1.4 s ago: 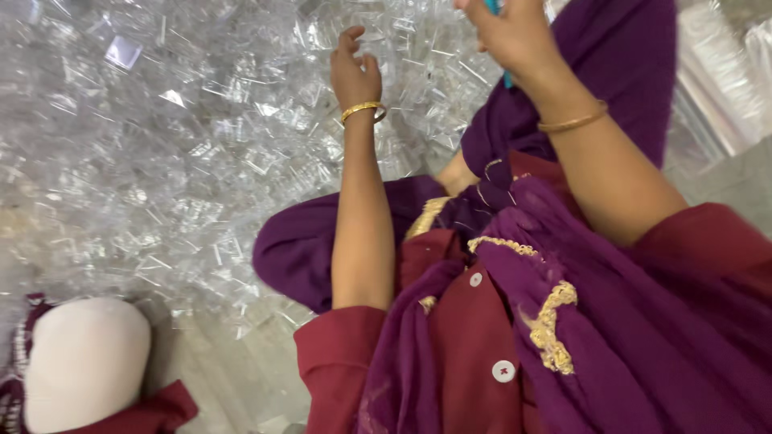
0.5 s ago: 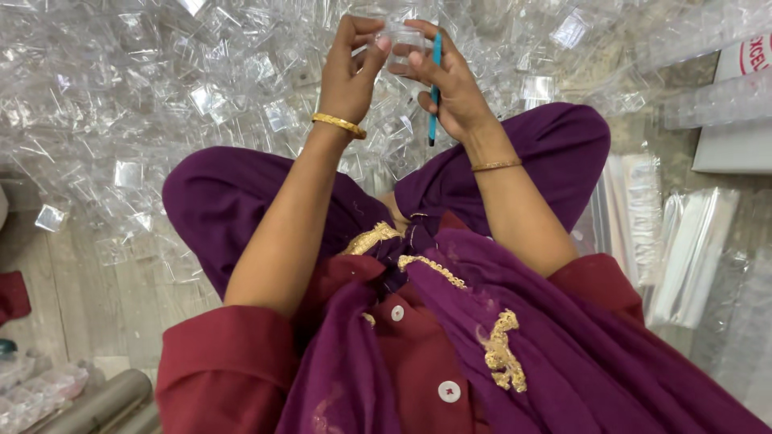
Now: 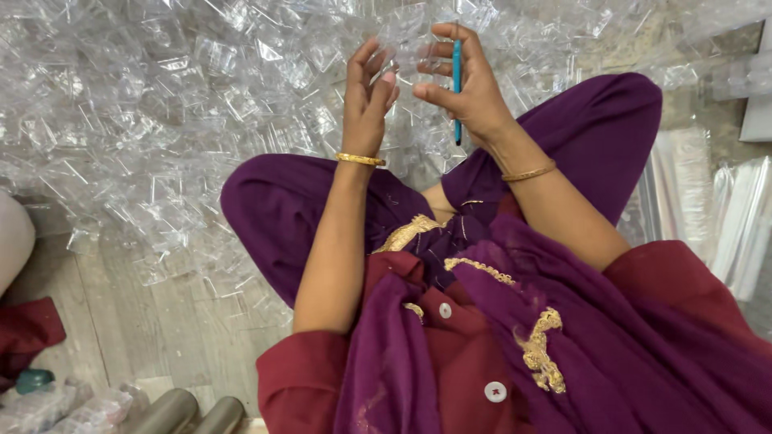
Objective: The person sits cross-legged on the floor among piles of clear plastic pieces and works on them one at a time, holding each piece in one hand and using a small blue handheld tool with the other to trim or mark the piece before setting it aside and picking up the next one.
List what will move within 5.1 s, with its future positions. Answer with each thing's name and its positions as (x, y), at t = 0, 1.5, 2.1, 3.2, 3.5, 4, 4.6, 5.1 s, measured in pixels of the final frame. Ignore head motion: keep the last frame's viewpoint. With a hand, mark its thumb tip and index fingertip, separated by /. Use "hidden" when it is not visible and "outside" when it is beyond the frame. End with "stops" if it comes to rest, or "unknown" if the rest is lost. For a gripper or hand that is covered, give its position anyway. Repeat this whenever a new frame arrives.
blue craft knife: (457, 87) (479, 76) (491, 57) (476, 75) (480, 70) (438, 90) (459, 66) (479, 70)
clear plastic box: (409, 60) (426, 66) (432, 50) (409, 57) (412, 62) (388, 60) (396, 55) (384, 72)
left hand: (387, 77)/(372, 43) (399, 61)/(404, 46) (392, 64)/(392, 31) (382, 54)/(392, 48) (387, 57)/(392, 52) (355, 61)/(362, 45) (417, 91)/(373, 7) (419, 114)/(394, 15)
right hand: (416, 95)/(436, 31) (432, 98)/(452, 34) (443, 92)/(458, 9) (439, 68)/(443, 29) (451, 35)/(452, 39) (419, 86)/(418, 45) (428, 78)/(426, 63) (470, 80)/(464, 27)

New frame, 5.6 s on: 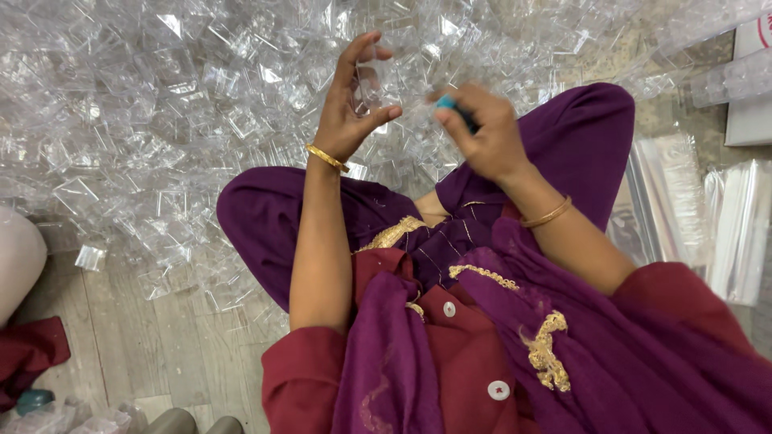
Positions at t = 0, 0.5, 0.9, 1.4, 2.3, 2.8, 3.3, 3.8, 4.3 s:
blue craft knife: (452, 108) (686, 55) (664, 80) (429, 109) (431, 94) (432, 99) (446, 98) (750, 40) (622, 25)
clear plastic box: hidden hidden hidden (390, 102) (389, 77) (390, 83) (399, 84) hidden hidden
left hand: (408, 119)/(377, 33) (339, 80)/(322, 31) (355, 63)/(332, 24) (392, 107)/(366, 82) (355, 84)/(366, 63) (382, 93)/(375, 71) (393, 94)/(375, 76) (338, 35)/(319, 29) (398, 110)/(368, 39)
right hand: (434, 112)/(431, 98) (672, 48)/(674, 33) (658, 83)/(664, 68) (405, 128)/(413, 69) (421, 98)/(416, 63) (423, 102)/(419, 94) (395, 118)/(422, 66) (721, 83)/(754, 43) (585, 40)/(607, 16)

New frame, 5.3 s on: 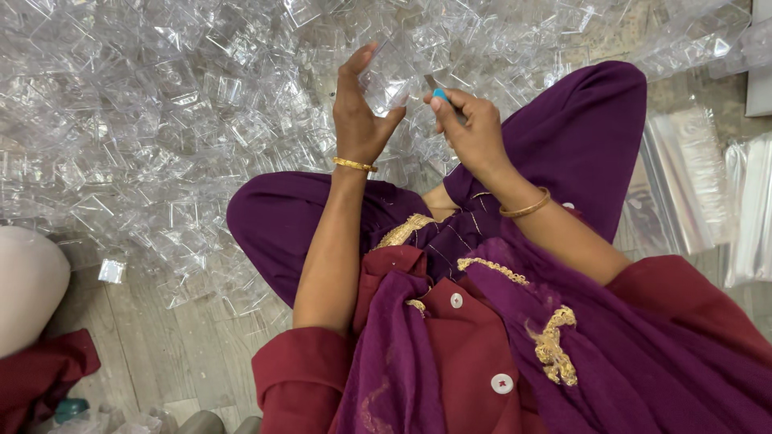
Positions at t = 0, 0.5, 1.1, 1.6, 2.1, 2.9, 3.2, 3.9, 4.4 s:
blue craft knife: (443, 99) (479, 68) (597, 38) (686, 16) (436, 102) (413, 115) stops
clear plastic box: hidden hidden (370, 79) (362, 94) (390, 96) (375, 75) stops
left hand: (404, 98)/(368, 55) (417, 117)/(378, 40) (384, 82)/(348, 41) (326, 72)/(348, 39) (351, 93)/(349, 28) (387, 90)/(348, 25) (384, 88)/(347, 24) (392, 84)/(367, 34) (388, 82)/(363, 34)
right hand: (432, 103)/(424, 101) (443, 92)/(453, 33) (736, 42)/outside (638, 26)/(659, 10) (405, 97)/(400, 90) (385, 124)/(428, 134) stops

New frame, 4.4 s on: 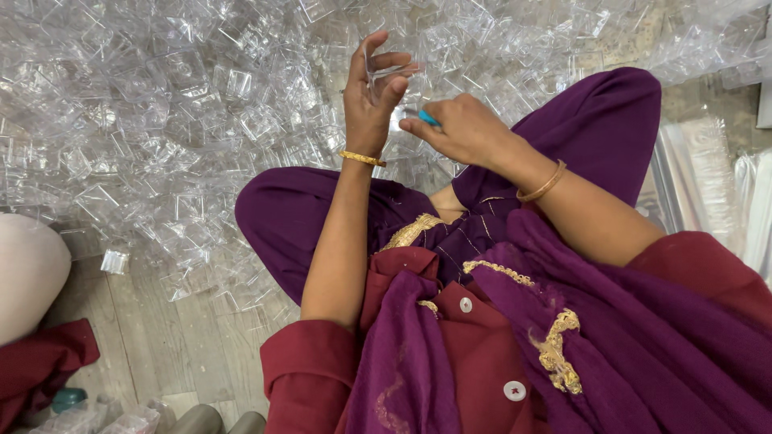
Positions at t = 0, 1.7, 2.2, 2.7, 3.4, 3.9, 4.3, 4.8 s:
blue craft knife: (427, 117) outside outside (463, 41) (448, 78) (442, 72) (416, 76) (412, 68)
clear plastic box: hidden hidden hidden hidden (396, 59) (394, 60) (377, 54) (376, 52)
left hand: (405, 81)/(380, 32) (362, 82)/(367, 56) (364, 80)/(377, 67) (336, 80)/(345, 68) (385, 78)/(368, 42) (379, 75)/(375, 46) (358, 69)/(360, 62) (350, 71)/(349, 62)
right hand: (403, 126)/(442, 133) (709, 62)/outside (741, 46)/outside (426, 46)/(467, 12) (408, 85)/(415, 35) (398, 89)/(410, 31) (379, 106)/(406, 39) (381, 102)/(400, 30)

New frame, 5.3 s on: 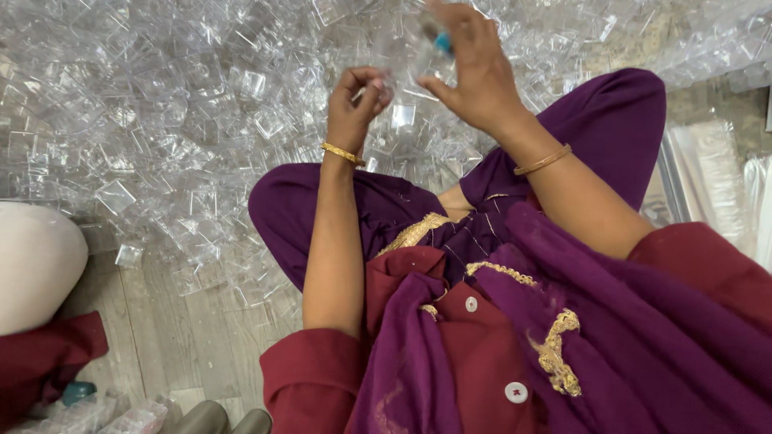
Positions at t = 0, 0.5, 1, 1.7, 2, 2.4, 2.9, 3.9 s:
blue craft knife: (443, 42) (425, 89) (427, 99) (430, 98) (431, 99) (472, 82) (460, 73) (464, 76)
clear plastic box: (401, 60) (397, 67) (401, 72) (399, 76) (398, 73) (422, 84) (421, 77) (411, 76)
left hand: (379, 79)/(379, 74) (384, 82)/(382, 70) (392, 88)/(384, 88) (386, 85)/(385, 89) (387, 85)/(386, 88) (407, 99)/(407, 97) (401, 85)/(401, 84) (371, 66)/(382, 66)
right hand: (429, 82)/(426, 27) (399, 103)/(434, 102) (406, 112)/(439, 107) (406, 113)/(439, 108) (408, 111)/(442, 113) (439, 94)/(446, 36) (414, 109)/(433, 36) (424, 108)/(423, 37)

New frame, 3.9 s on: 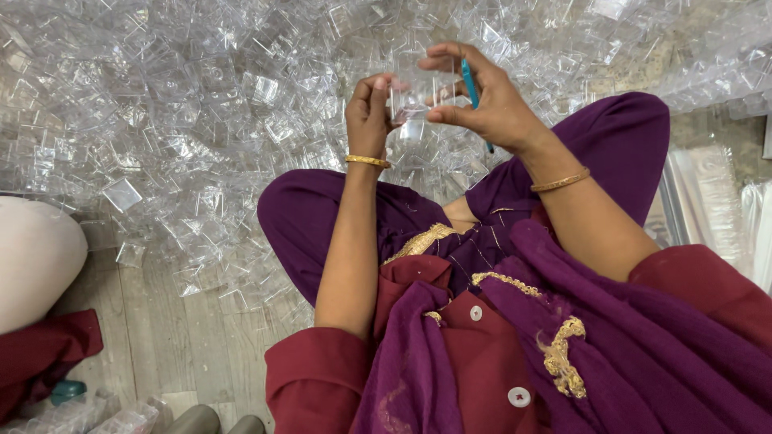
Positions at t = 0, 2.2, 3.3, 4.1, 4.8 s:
blue craft knife: (472, 92) hidden (474, 112) (459, 99) (501, 104)
clear plastic box: hidden hidden (416, 104) (408, 91) (261, 144)
left hand: (382, 79)/(393, 79) (408, 133)/(407, 96) (398, 95)/(398, 90) (404, 106)/(391, 84) (231, 142)/(250, 137)

